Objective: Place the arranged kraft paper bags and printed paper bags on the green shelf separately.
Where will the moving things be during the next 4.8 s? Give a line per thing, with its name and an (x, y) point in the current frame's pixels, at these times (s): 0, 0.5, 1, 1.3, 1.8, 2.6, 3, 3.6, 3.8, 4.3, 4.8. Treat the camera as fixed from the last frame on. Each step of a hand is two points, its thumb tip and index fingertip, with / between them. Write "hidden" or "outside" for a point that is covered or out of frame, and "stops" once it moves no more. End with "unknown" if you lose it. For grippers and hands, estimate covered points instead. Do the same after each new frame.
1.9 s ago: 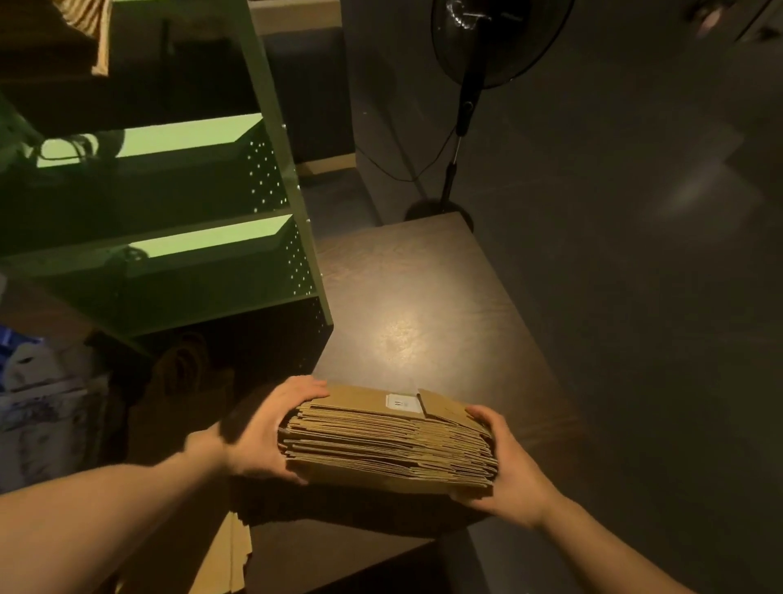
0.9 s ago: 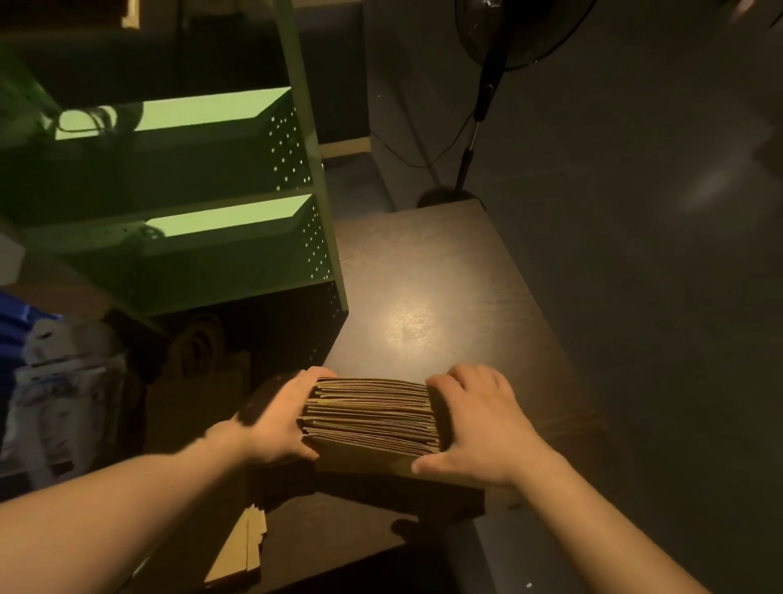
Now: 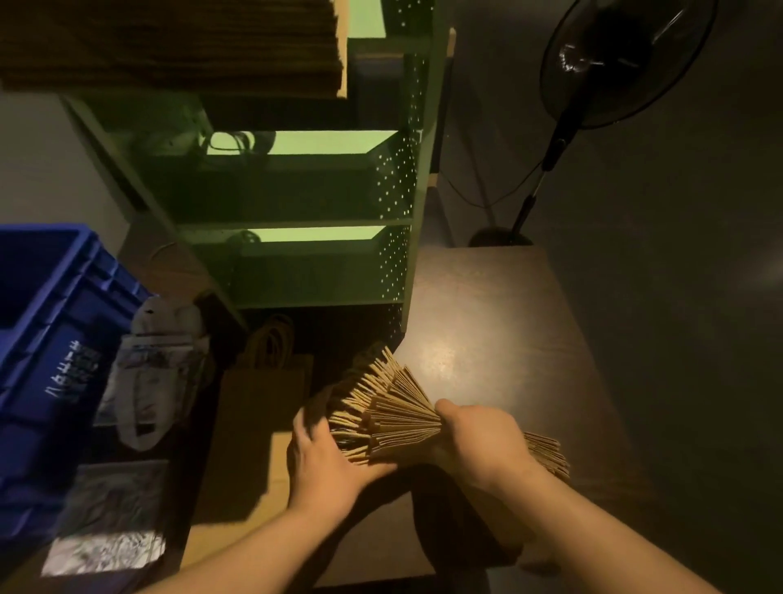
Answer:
stack of narrow kraft paper bags: (443, 447) (426, 454) (377, 397) (371, 365) (356, 318) (310, 249) (260, 220) (239, 191) (235, 184) (224, 174) (240, 170)
right hand: (432, 441)/(433, 421) (418, 425)/(410, 400) (371, 353)/(358, 310) (347, 317)/(327, 270) (321, 262)/(319, 231) (293, 208)/(317, 216) (277, 194)/(285, 195) (269, 223)/(272, 221) (268, 231)/(265, 234) (248, 199)/(263, 197) (256, 201)/(282, 191)

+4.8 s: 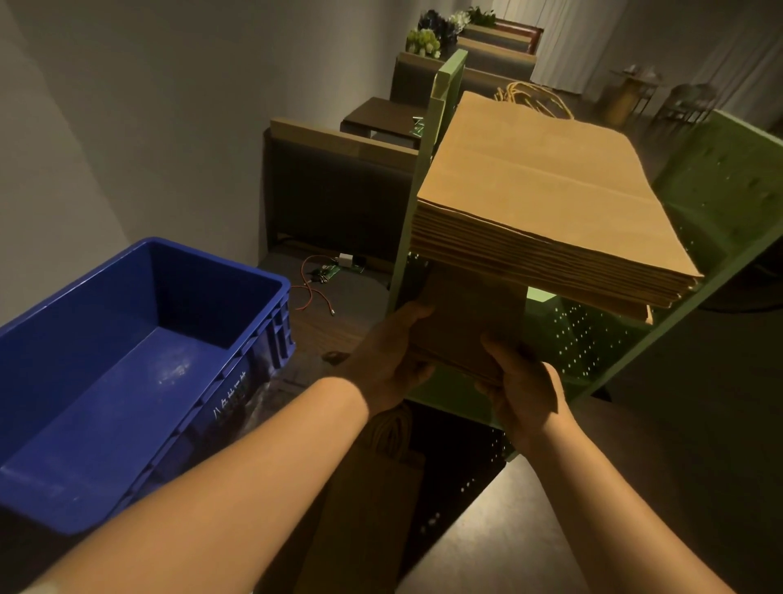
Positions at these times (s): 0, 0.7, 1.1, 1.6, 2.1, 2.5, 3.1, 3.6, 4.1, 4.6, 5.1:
stack of narrow kraft paper bags: (473, 306) (459, 307) (456, 307) stops
left hand: (434, 310)/(433, 318) (409, 297)/(405, 308) (423, 371)/(412, 325) (417, 361)/(407, 313) (424, 357)/(401, 301) (419, 340)/(416, 300) (414, 354)/(412, 312) (409, 332)/(401, 296) (402, 342)/(404, 303) (415, 350)/(416, 307) (404, 354)/(415, 345)
right hand: (481, 334)/(489, 325) (491, 314)/(482, 334) (465, 396)/(477, 393) (464, 374)/(476, 349) (468, 378)/(474, 360) (484, 363)/(510, 318) (473, 370)/(478, 350) (471, 373)/(496, 330) (473, 369)/(501, 330) (471, 367)/(489, 339) (467, 376)/(476, 353)

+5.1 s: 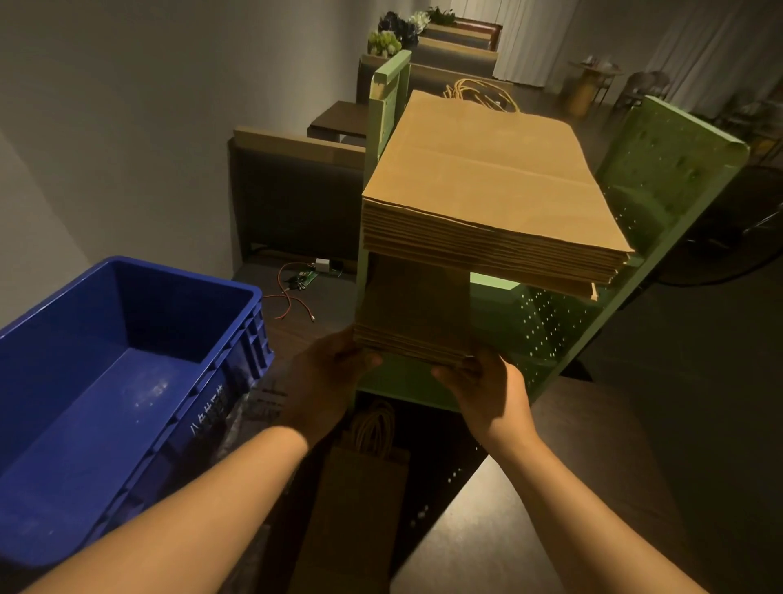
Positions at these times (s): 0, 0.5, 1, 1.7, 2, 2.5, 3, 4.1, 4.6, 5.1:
stack of narrow kraft paper bags: (352, 529) (352, 529) (352, 529) (352, 529) (352, 529) (352, 529) (352, 529) (352, 529) (360, 545) (382, 566)
left hand: (374, 351)/(384, 341) (372, 352)/(377, 345) (369, 348)/(377, 334) (364, 340)/(367, 312) (366, 349)/(369, 318) (361, 313)/(356, 283) (372, 320)/(370, 292) (327, 472)/(311, 453) unknown
right hand: (437, 367)/(444, 344) (443, 370)/(443, 356) (440, 370)/(443, 356) (443, 365)/(445, 345) (440, 369)/(441, 347) (476, 336)/(468, 327) (460, 338)/(470, 308) (427, 515)/(430, 516) (403, 538)/(394, 542) (386, 536)/(392, 557)

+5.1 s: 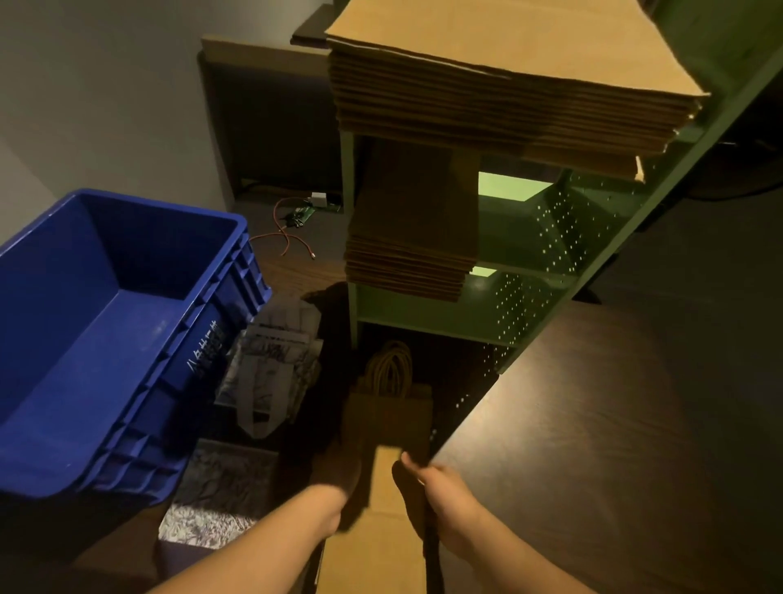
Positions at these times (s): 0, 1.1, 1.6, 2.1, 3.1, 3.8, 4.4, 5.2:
stack of narrow kraft paper bags: (382, 490) (474, 532) (516, 509) (552, 509) outside hidden outside outside
left hand: (352, 435)/(343, 443) (394, 502)/(384, 380) (392, 496)/(400, 419) (401, 507)/(410, 436) (448, 405)/(439, 449) (580, 357)/(527, 345) (553, 264)/(547, 299) (548, 332)/(532, 344)
right hand: (393, 458)/(401, 476) (435, 491)/(438, 469) (491, 526)/(503, 462) (511, 530)/(529, 485) (514, 494)/(508, 479) (556, 408)/(555, 382) (588, 353)/(578, 327) (564, 298)/(551, 292)

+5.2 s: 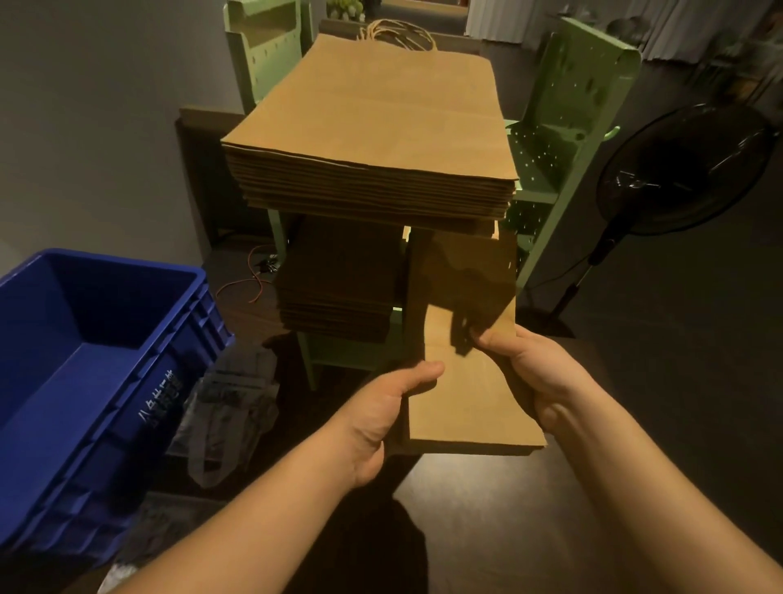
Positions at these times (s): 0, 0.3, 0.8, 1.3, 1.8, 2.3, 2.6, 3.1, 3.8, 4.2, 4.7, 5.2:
stack of narrow kraft paper bags: (467, 340) (459, 318) (458, 302) (453, 287) stops
left hand: (448, 368)/(448, 379) (439, 373)/(437, 369) (442, 343)/(433, 347) (426, 317)/(428, 327) (430, 322)/(427, 328) (405, 311)/(420, 314) (408, 346)/(412, 334) (407, 336)/(412, 331) (405, 343)/(412, 341) (401, 334)/(412, 329) (405, 343)/(418, 340) (410, 308)/(430, 315)
right hand: (474, 336)/(466, 330) (480, 308)/(474, 323) (483, 337)/(463, 353) (476, 321)/(462, 331) (481, 320)/(467, 322) (494, 293)/(467, 314) (511, 361)/(509, 327) (492, 353)/(490, 330) (508, 331)/(515, 298) (496, 341)/(502, 308) (502, 342)/(502, 316) (519, 308)/(506, 291)

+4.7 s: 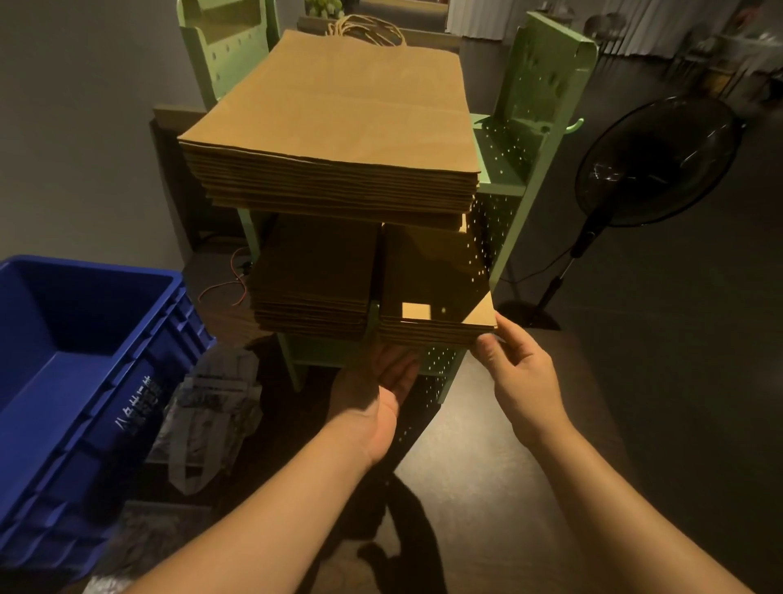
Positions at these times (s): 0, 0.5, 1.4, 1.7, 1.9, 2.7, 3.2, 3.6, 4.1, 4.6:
left hand: (383, 340)/(396, 336) (386, 304)/(407, 311) (382, 313)/(395, 319) (390, 313)/(404, 320) (399, 330)/(416, 339) (399, 343)/(409, 348) (386, 396)/(388, 400) (279, 448)/(288, 449) (135, 526)/(126, 460) (147, 518)/(135, 488)
right hand: (478, 335)/(479, 310) (493, 301)/(482, 284) (479, 331)/(477, 302) (499, 320)/(493, 302) (488, 312)/(470, 312) (506, 318)/(470, 324) (459, 377)/(429, 385) (378, 443)/(370, 450) (298, 462)/(294, 468) (237, 489)/(251, 483)

